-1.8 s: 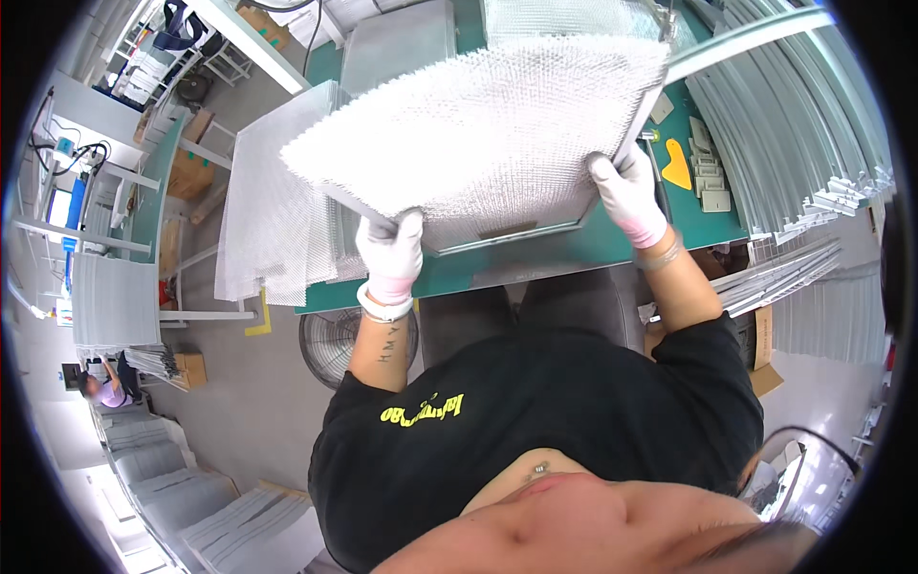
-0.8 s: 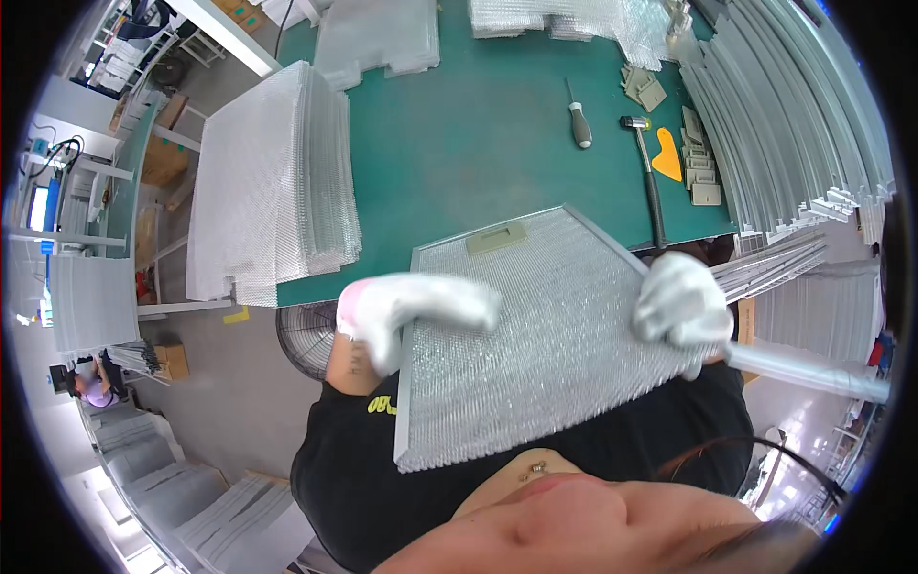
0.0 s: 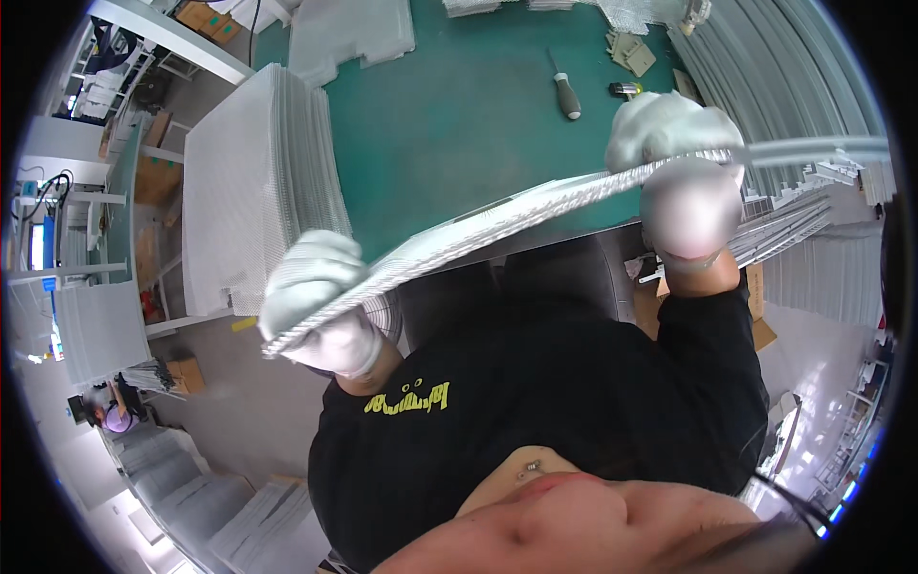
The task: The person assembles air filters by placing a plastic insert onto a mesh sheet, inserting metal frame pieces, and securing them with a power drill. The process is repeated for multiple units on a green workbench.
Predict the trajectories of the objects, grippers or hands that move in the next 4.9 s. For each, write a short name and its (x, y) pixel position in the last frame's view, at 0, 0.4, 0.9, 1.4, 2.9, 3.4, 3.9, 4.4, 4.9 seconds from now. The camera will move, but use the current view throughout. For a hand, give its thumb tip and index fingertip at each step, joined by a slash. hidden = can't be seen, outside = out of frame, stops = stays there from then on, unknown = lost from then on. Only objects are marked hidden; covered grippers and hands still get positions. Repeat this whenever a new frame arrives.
metal-framed mesh air filter: (495, 222) (542, 318) (530, 326) (461, 137) (452, 133) (431, 180) (398, 209) (395, 184) (392, 179)
left hand: (329, 340)/(342, 297) (437, 326)/(463, 299) (418, 266)/(424, 240) (301, 175)/(292, 195) (303, 171)/(288, 153) (336, 218)/(321, 186) (330, 203)/(220, 205) (325, 151)/(225, 171) (294, 165)/(253, 161)
right hand: (681, 216)/(656, 170) (705, 343)/(684, 305) (679, 337)/(676, 322) (539, 176)/(569, 120) (572, 63)/outside (572, 109)/(523, 102) (470, 145)/(352, 148) (470, 109)/(344, 105) (473, 105)/(348, 102)

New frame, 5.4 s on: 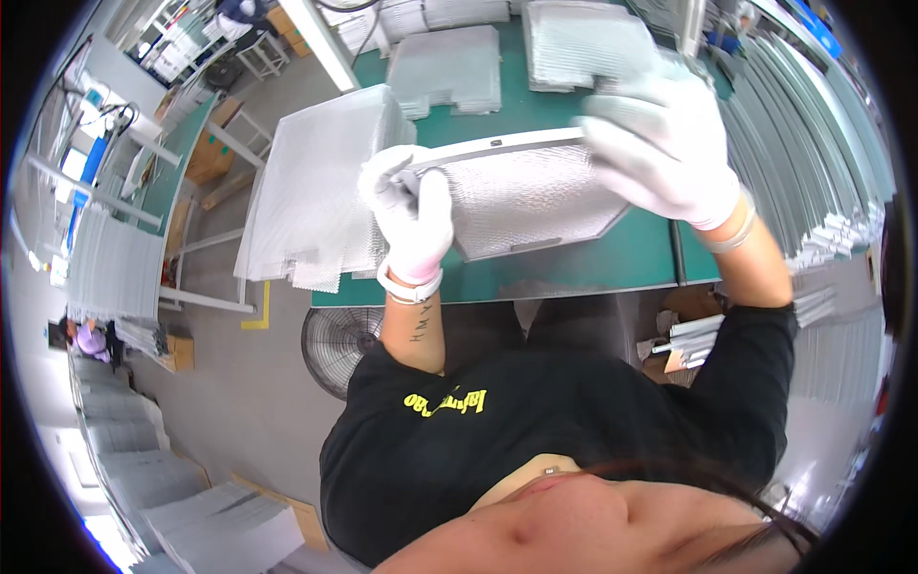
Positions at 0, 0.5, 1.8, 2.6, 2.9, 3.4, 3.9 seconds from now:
metal-framed mesh air filter: (524, 194) hidden (569, 166) (570, 162) (562, 158) (572, 157) (554, 152)
black-handled mallet: (676, 244) (687, 230) (834, 226) (699, 238) stops
left hand: (434, 171)/(403, 146) (662, 181)/(711, 166) (691, 203)/(680, 171) (694, 198)/(681, 200) (695, 184)/(684, 178) (695, 183)/(692, 178) (691, 195)/(687, 190)
right hand: (631, 149)/(604, 118) (681, 242)/(693, 218) (800, 269)/(819, 219) outside unknown

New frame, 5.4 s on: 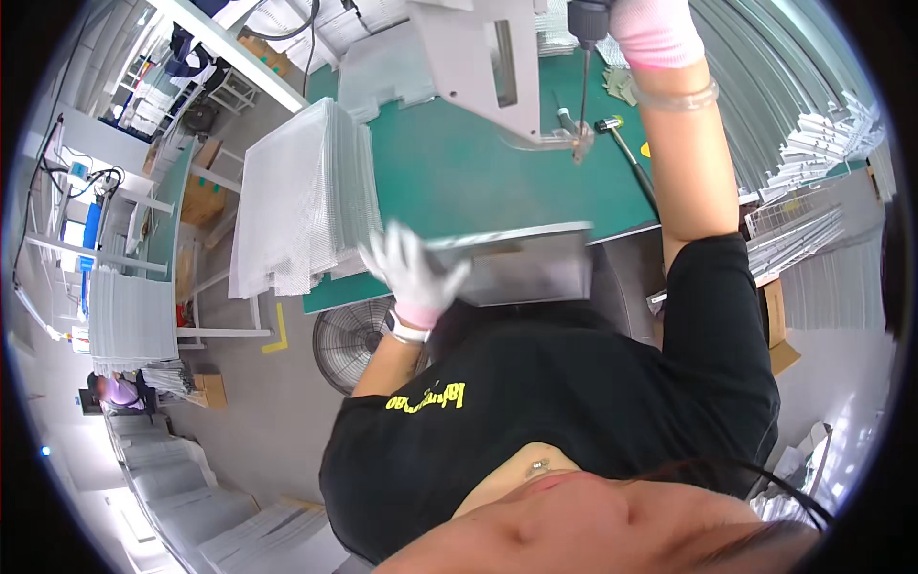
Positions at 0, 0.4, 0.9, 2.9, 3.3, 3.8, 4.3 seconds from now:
metal-framed mesh air filter: (505, 265) (521, 248) (561, 272) (540, 253) (582, 189) (827, 50) hidden
power drill with gray screw feeder: (542, 43) (534, 68) (498, 122) hidden outside stops
notched silver mesh sheet: (281, 198) (281, 198) (281, 198) (281, 198) (281, 198) (281, 198) (331, 134)
left hand: (470, 277)/(456, 249) (501, 203)/(488, 187) (535, 260)/(527, 233) (523, 228)/(499, 198) (371, 260)/(324, 221) (261, 293)/(257, 268) (440, 273)/(438, 231)
right hand: outside outside outside/(517, 14) unknown

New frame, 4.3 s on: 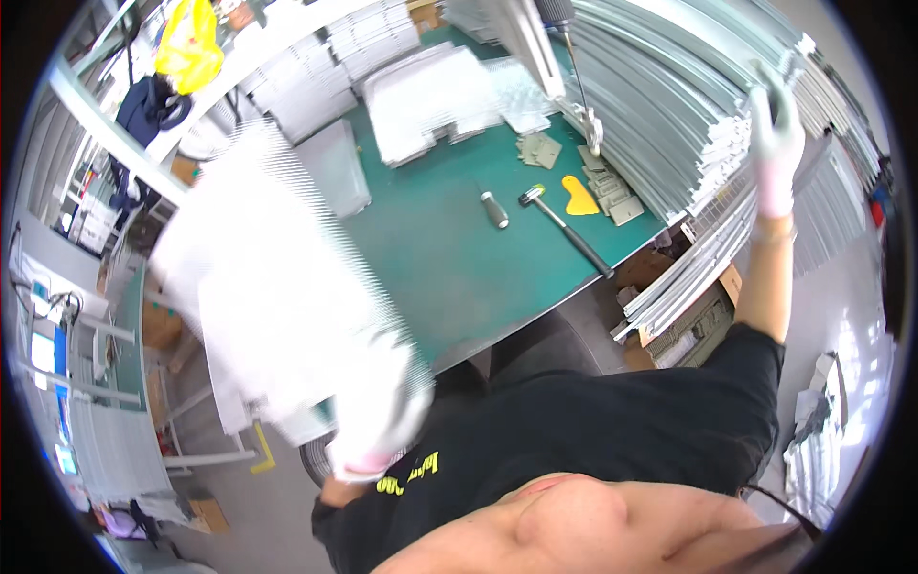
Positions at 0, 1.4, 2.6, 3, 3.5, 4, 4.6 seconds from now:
notched silver mesh sheet: (280, 273) (422, 292) (414, 298) stops
notched fine mesh sheet: (333, 168) (276, 168) (407, 294) stops
notched corrugated mesh sheet: (427, 100) (427, 100) (427, 100) (427, 100) (427, 100) (422, 111) (403, 94)
left hand: (411, 385)/(399, 350) (428, 321)/(397, 296) (412, 355)/(367, 342) (412, 357)/(369, 344) (412, 357)/(387, 332) stops
right hand: (748, 93)/(755, 73) (297, 135)/(288, 111) (487, 298)/(477, 275) (487, 301)/(478, 278) (482, 249)/(484, 242) (468, 110)/(474, 98) (463, 29)/(453, 15)

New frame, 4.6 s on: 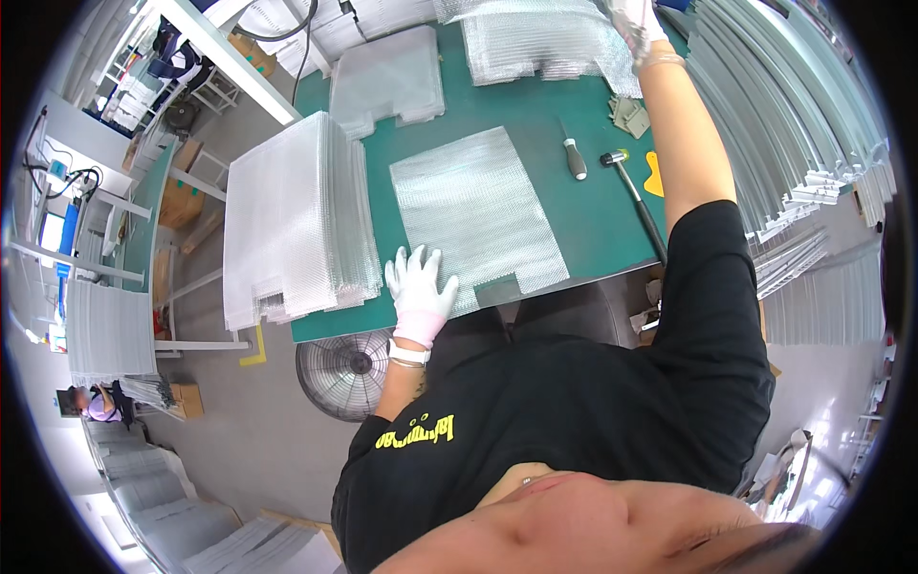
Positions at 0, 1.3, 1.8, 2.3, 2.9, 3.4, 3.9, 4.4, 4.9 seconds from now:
notched corrugated mesh sheet: (531, 14) (473, 215) (477, 218) (477, 215) (467, 218) stops
notched fine mesh sheet: (384, 79) (384, 79) (384, 79) (384, 79) (384, 79) (363, 70) (350, 56) (370, 86) (465, 218)
left hand: (458, 278)/(440, 249) (448, 276)/(401, 247) (454, 281)/(412, 252) (454, 281)/(428, 245) (456, 283)/(447, 252) (458, 281)/(449, 252) (462, 282)/(450, 250) (459, 277)/(446, 245) (450, 294)/(391, 265)
right hand: outside (551, 245)/(550, 214) (550, 252)/(550, 222) (536, 218)/(537, 200) (433, 96)/(442, 78) (423, 103)/(438, 74) (396, 31)/(409, 8) (503, 28)/outside (568, 261)/(566, 229)

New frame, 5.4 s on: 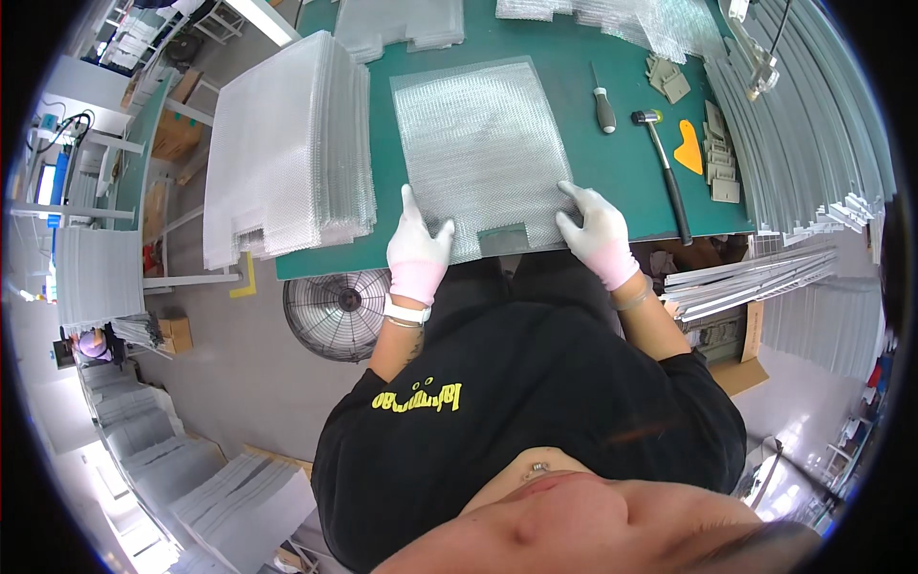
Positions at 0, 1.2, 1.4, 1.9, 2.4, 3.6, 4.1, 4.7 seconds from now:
notched fine mesh sheet: (480, 158) (506, 142) stops
left hand: (450, 223)/(399, 185) (448, 226)/(435, 195) (442, 233)/(428, 203) unknown
right hand: (564, 214)/(565, 183) (657, 44)/(666, 49) (649, 41)/(656, 41) (657, 38)/(663, 36) (658, 39)/(665, 39) (642, 40)/(654, 44) (654, 32)/(665, 35) (662, 19)/(679, 25)

